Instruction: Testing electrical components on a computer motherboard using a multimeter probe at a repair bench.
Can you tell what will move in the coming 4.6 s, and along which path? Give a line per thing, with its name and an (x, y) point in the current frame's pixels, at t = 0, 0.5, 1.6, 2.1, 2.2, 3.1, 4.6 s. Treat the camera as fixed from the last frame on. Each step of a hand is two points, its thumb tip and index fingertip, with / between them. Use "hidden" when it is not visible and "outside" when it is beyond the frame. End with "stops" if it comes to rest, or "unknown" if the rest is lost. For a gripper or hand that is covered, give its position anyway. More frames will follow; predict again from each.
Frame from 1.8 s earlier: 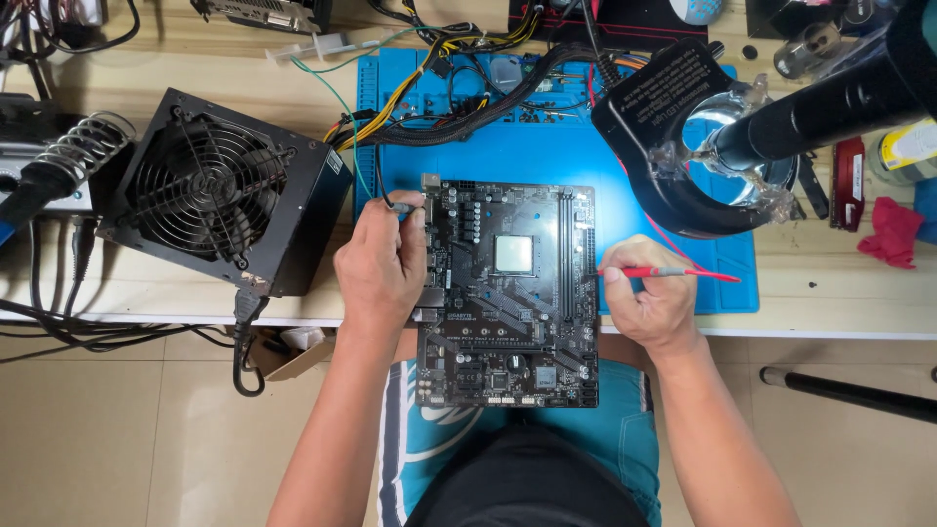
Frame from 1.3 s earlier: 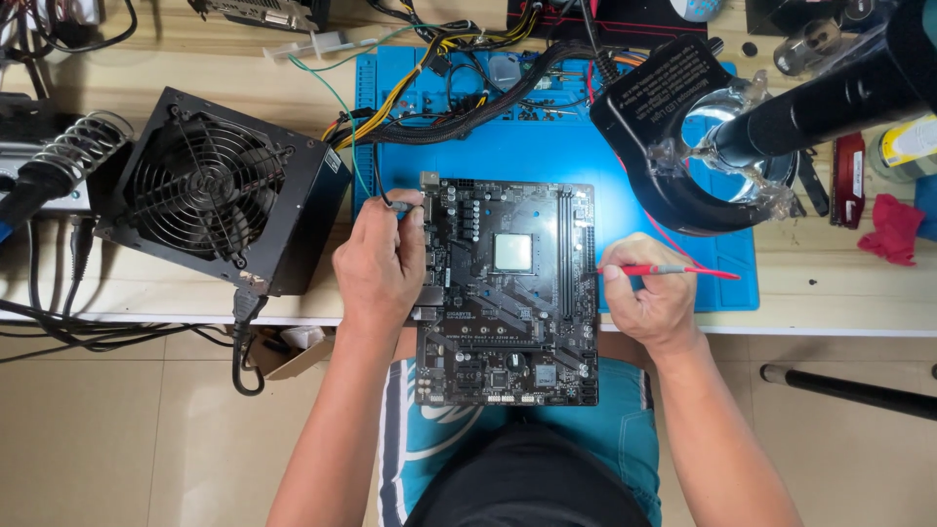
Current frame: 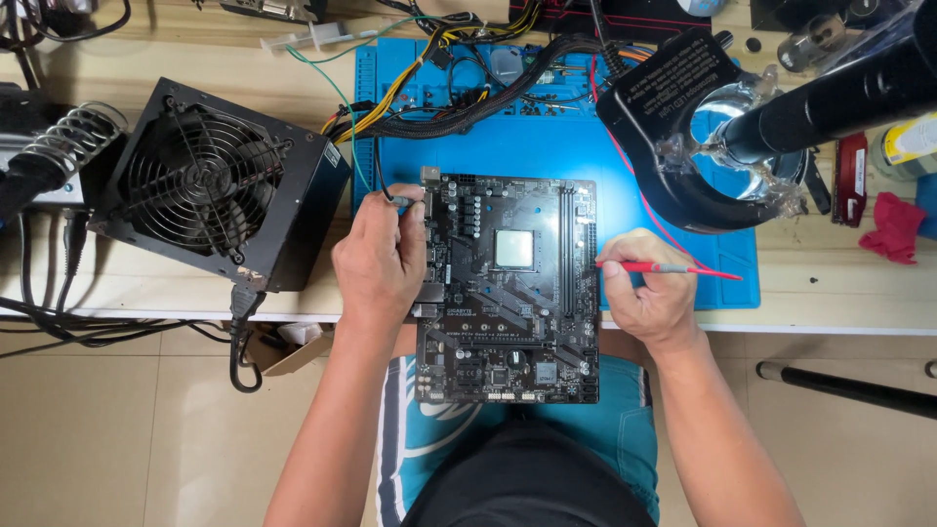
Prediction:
red multimeter probe: (649, 266) (651, 266) (656, 261) (649, 240) (647, 239) (641, 218) (642, 223)
right hand: (604, 254)/(605, 264) (604, 254)/(605, 264) (612, 250)/(612, 261) (614, 227)/(614, 225) (610, 228)/(611, 225) (610, 205)/(602, 222) (604, 204)/(608, 228)

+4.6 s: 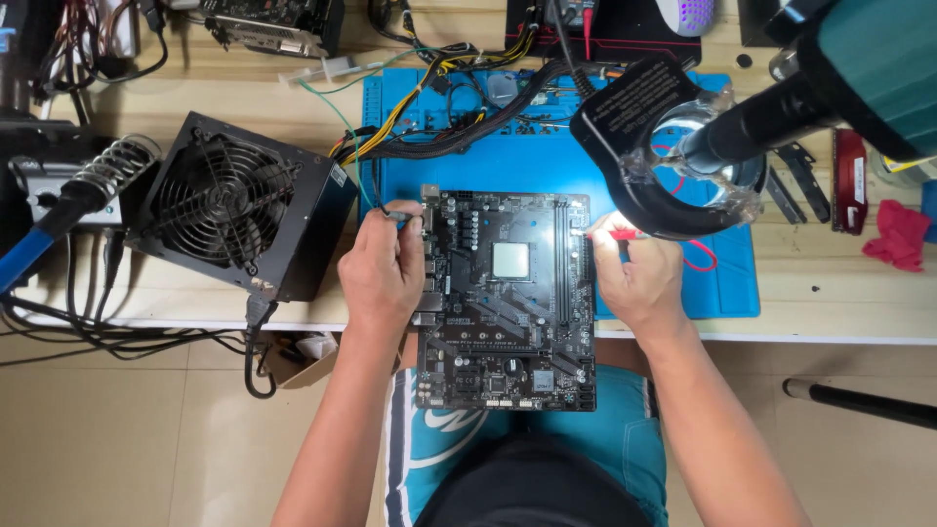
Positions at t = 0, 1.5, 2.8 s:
black multimeter probe: (398, 217) (382, 222) (380, 227)
right hand: (592, 217)/(597, 239) (597, 249)/(607, 267) (671, 41)/(694, 14)

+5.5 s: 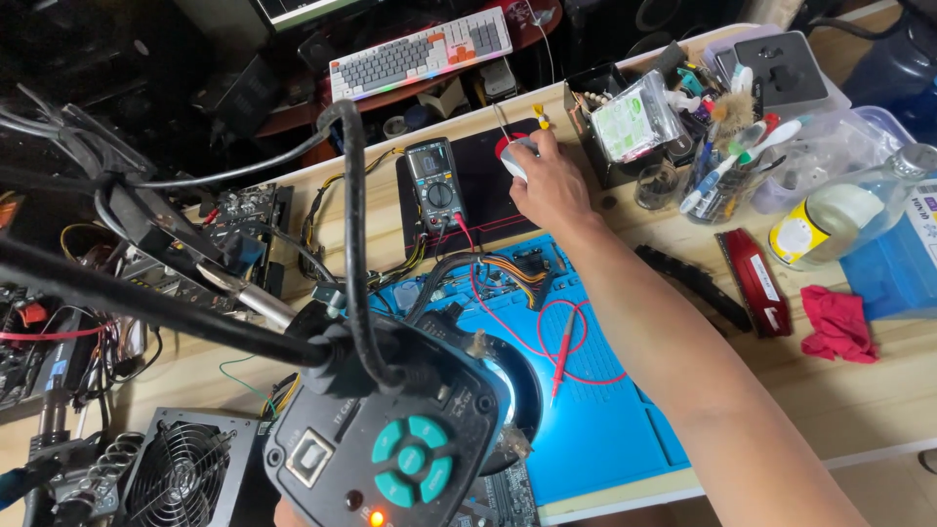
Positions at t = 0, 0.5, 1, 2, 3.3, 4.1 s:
red multimeter probe: (564, 351) (564, 351) (564, 351) (580, 329) (543, 349) (574, 358)
black multimeter probe: hidden hidden hidden (348, 422) (323, 435) (336, 430)
right hand: (517, 182)/(511, 151) (494, 173)/(510, 171) (490, 264)/(496, 234) (526, 372)/(529, 373) (534, 381)/(544, 406) (526, 386)/(528, 396)

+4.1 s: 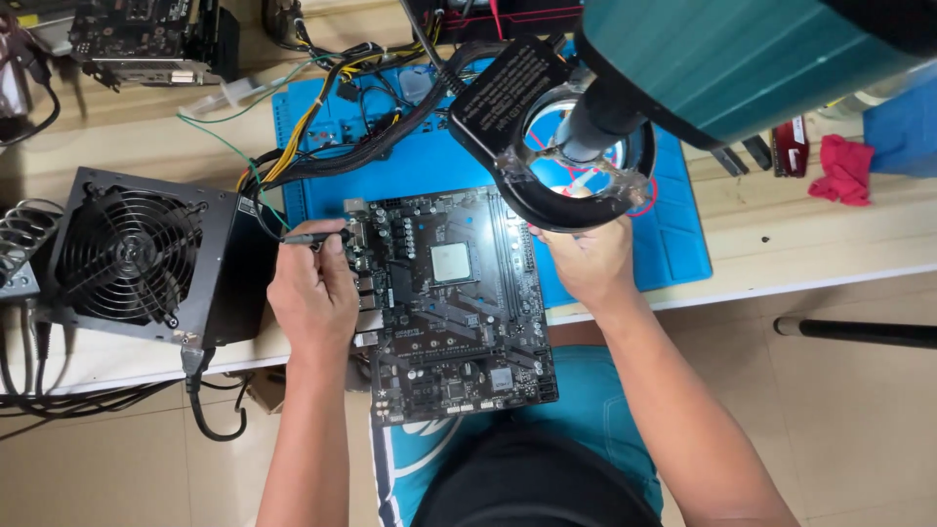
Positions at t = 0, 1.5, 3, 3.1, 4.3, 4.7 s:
red multimeter probe: (571, 199) (556, 213) (559, 209) (559, 209) (568, 211) (569, 209)
right hand: (540, 207)/(541, 218) (518, 219)/(517, 206) (520, 217)/(522, 209) (520, 217)/(521, 209) (529, 213)/(531, 208) (528, 211)/(529, 208)

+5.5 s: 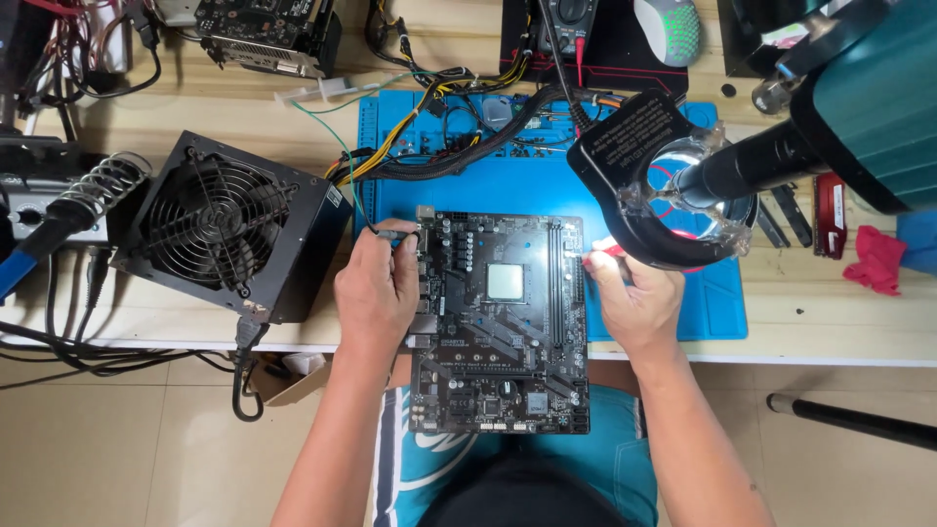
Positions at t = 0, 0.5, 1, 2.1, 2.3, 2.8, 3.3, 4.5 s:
red multimeter probe: (621, 249) (621, 251) (619, 252) hidden hidden (625, 247) (679, 236) (663, 158)
black multimeter probe: (392, 236) (394, 236) (391, 237) (380, 237) (376, 236) (364, 236) (369, 233) (372, 235)
left hand: (403, 241)/(404, 241) (404, 243)/(405, 246) (401, 244)/(402, 245) (398, 244)/(404, 234) (396, 244)/(397, 237) (384, 237)/(386, 234) (387, 232)/(385, 238) (389, 237)/(391, 231)
right hand: (593, 244)/(597, 247) (594, 248)/(596, 250) (594, 248)/(592, 252) (590, 257)/(592, 266) (595, 260)/(596, 273) (609, 257)/(611, 274) (655, 234)/(643, 222) (631, 173)/(656, 143)

